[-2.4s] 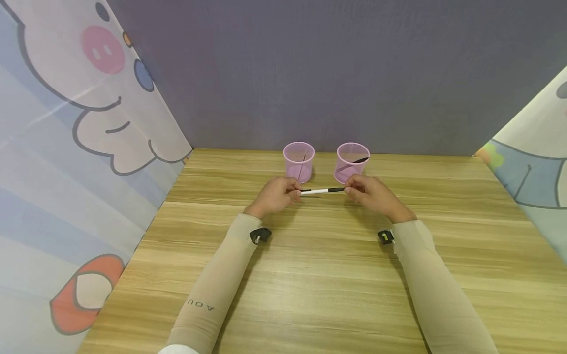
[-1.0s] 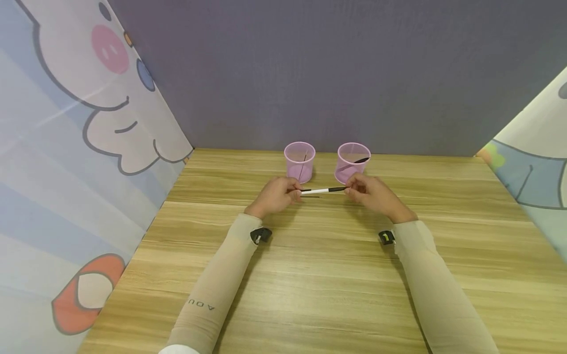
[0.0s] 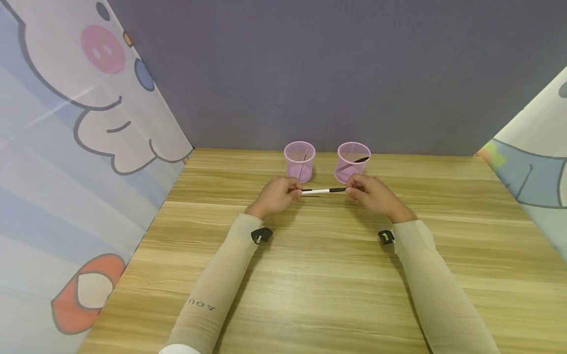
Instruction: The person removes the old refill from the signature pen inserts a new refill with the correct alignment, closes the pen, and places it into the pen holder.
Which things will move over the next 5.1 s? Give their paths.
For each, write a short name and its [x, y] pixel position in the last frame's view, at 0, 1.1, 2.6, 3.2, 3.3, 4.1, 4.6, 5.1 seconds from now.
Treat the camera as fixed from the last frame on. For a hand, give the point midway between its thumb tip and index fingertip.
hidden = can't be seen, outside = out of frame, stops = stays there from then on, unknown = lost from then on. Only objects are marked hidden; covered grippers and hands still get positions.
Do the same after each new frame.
white pen with black grip: [323, 191] [323, 191] [322, 189] [323, 188] [323, 188] [325, 185] [325, 182] [331, 179]
left hand: [301, 193] [301, 192] [301, 189] [302, 188] [303, 188] [303, 186] [302, 183] [298, 181]
right hand: [349, 192] [349, 194] [348, 193] [348, 192] [349, 192] [352, 188] [352, 186] [357, 180]

